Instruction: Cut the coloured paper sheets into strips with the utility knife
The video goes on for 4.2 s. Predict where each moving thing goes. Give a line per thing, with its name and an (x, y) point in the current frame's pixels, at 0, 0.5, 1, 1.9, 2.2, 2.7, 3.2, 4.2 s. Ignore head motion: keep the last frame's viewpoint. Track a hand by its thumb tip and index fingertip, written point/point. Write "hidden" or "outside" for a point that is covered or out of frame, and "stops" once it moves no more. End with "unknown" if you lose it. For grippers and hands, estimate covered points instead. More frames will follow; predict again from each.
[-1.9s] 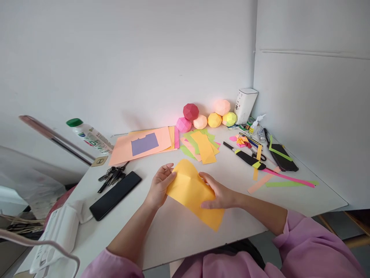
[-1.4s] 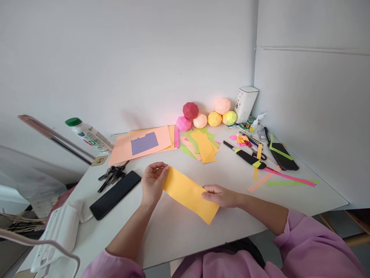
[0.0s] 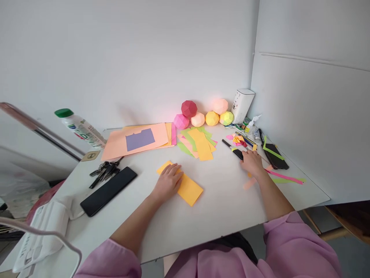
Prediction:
black and green utility knife: (240, 154) (229, 185) (231, 198) (223, 194) (221, 194) (220, 194) (218, 193) (209, 181)
left hand: (182, 179)/(185, 175) (188, 181)/(191, 179) (188, 183)/(191, 180) (195, 190)/(193, 174) (196, 192)/(195, 174) stops
right hand: (242, 160)/(241, 156) (247, 189)/(236, 179) (245, 207)/(230, 197) (239, 210)/(226, 200) (238, 210)/(225, 201) (237, 211)/(224, 202) (238, 209)/(224, 200) (227, 195)/(215, 190)

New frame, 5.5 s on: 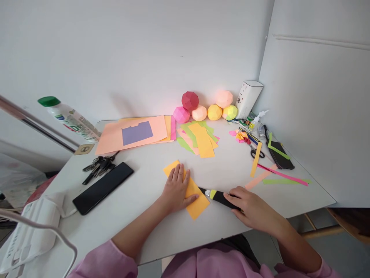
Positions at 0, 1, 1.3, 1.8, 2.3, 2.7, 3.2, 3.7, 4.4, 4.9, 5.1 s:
black and green utility knife: (220, 197) (215, 188) (211, 185) (207, 182) (205, 178) (204, 176) (205, 173) (200, 170) (197, 168) (219, 150) (237, 145)
left hand: (198, 195)/(188, 171) (198, 195)/(189, 170) (196, 191)/(187, 171) (193, 185)/(184, 164) (193, 186)/(183, 165) (193, 186)/(182, 165) (193, 186)/(182, 165) (192, 187)/(182, 164) (192, 187)/(181, 164) (180, 172)/(175, 160) (177, 172)/(168, 165)
right hand: (235, 205)/(221, 197) (228, 195)/(216, 187) (224, 193)/(213, 184) (221, 190)/(211, 182) (218, 185)/(208, 177) (217, 182)/(207, 175) (216, 180)/(206, 174) (211, 177)/(202, 171) (208, 176)/(200, 168) (225, 160)/(221, 150) (239, 152)/(239, 144)

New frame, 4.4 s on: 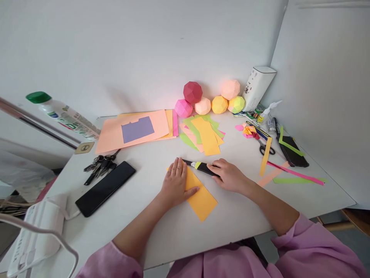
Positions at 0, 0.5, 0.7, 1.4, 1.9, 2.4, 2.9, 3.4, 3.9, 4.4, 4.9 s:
yellow paper sheet: (194, 192) (195, 190) (193, 188) (196, 198) (196, 198) (194, 197) (193, 196) (191, 199) (190, 200) (188, 203) (185, 204)
yellow paper rectangle: hidden hidden hidden (191, 172) (169, 153) (167, 154) (177, 153) (182, 155) stops
black and green utility knife: (203, 168) (227, 148) (246, 141) (248, 148) stops
left hand: (198, 187)/(186, 163) (185, 171)/(179, 159) (182, 171)/(172, 163) (180, 166)/(175, 167) (155, 157)/(151, 156) (151, 157)/(151, 154) (159, 157)/(162, 152) (163, 158)/(169, 151) stops
right hand: (215, 176)/(207, 168) (234, 159)/(229, 148) (248, 150)/(248, 141) (212, 182)/(206, 169) (214, 186)/(208, 179) (211, 219)/(199, 200) (206, 205)/(200, 206) (207, 226)/(198, 208) (202, 205)/(194, 206) (201, 233)/(190, 213) (203, 213)/(195, 208)

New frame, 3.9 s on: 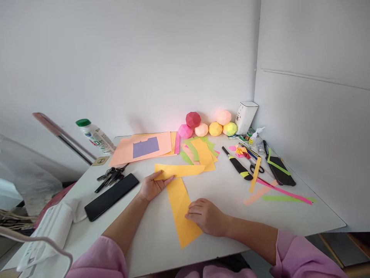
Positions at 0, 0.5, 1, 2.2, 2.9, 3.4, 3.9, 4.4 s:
yellow paper sheet: (182, 210) (179, 212) (176, 210) (201, 203) (202, 179) (198, 154) stops
yellow paper rectangle: (179, 171) (179, 170) (179, 170) (189, 185) (203, 184) (200, 156) hidden hidden
left hand: (162, 171)/(167, 166) (163, 171)/(166, 167) (163, 172)/(167, 166) (183, 193)/(189, 187) (173, 174)/(180, 175) stops
right hand: (193, 217)/(185, 219) (190, 247)/(181, 225) (191, 221)/(185, 218) (217, 177)/(210, 180) (211, 182)/(208, 182) (207, 156)/(207, 152) (256, 188)/(246, 176) (275, 196)/(253, 190)

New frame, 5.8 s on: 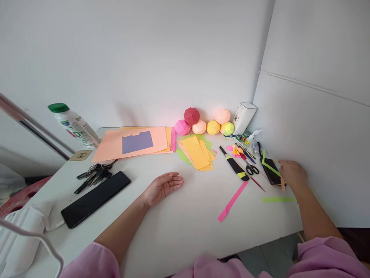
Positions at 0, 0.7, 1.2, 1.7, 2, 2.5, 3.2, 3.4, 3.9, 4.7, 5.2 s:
yellow paper sheet: (196, 153) (196, 153) (196, 153) (196, 153) (196, 153) (198, 150) (193, 195) (203, 196) (204, 210) (202, 217) (202, 215)
narrow yellow paper strip: (282, 176) (283, 193) stops
narrow pink paper strip: (233, 201) (226, 201) (276, 169) (282, 176) stops
left hand: (173, 176)/(179, 175) (172, 174)/(178, 174) (166, 172)/(150, 181) (157, 166)/(150, 182) (160, 166)/(154, 182) (168, 169)/(166, 182) (194, 184)/(195, 183) (201, 202)/(206, 190) (204, 208)/(207, 200) (198, 199)/(198, 204) (196, 198)/(196, 205)
right hand: (284, 165)/(279, 165) (239, 195)/(230, 199) (281, 168)/(280, 166) (251, 168)/(256, 178) (211, 166)/(210, 162) (205, 164)/(201, 158) (199, 210)/(196, 211) (205, 194)/(207, 195) (201, 200)/(202, 192) (200, 203)/(206, 207) (203, 199)/(204, 205)

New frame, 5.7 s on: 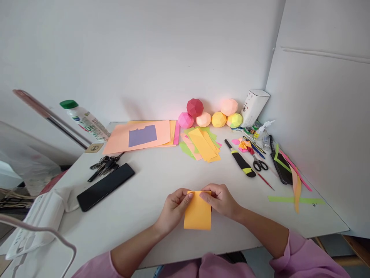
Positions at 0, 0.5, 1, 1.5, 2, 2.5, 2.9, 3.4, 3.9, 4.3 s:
yellow paper sheet: (198, 211) (197, 209) (198, 209) (198, 209) (198, 210) (198, 209) (197, 211) (199, 219) (208, 191) (207, 189)
left hand: (192, 193)/(194, 199) (190, 192)/(190, 199) (191, 191)/(190, 199) (191, 191)/(190, 199) (190, 191)/(189, 200) (191, 191)/(189, 199) (192, 192)/(191, 199) (199, 198)/(197, 205) (198, 193)/(195, 201) (194, 192)/(191, 201)
right hand: (201, 194)/(201, 198) (202, 192)/(203, 197) (202, 192)/(203, 197) (202, 192)/(203, 198) (202, 192)/(203, 198) (202, 192)/(204, 198) (202, 192)/(201, 197) (201, 197)/(201, 202) (214, 175)/(214, 180) (216, 174)/(215, 179)

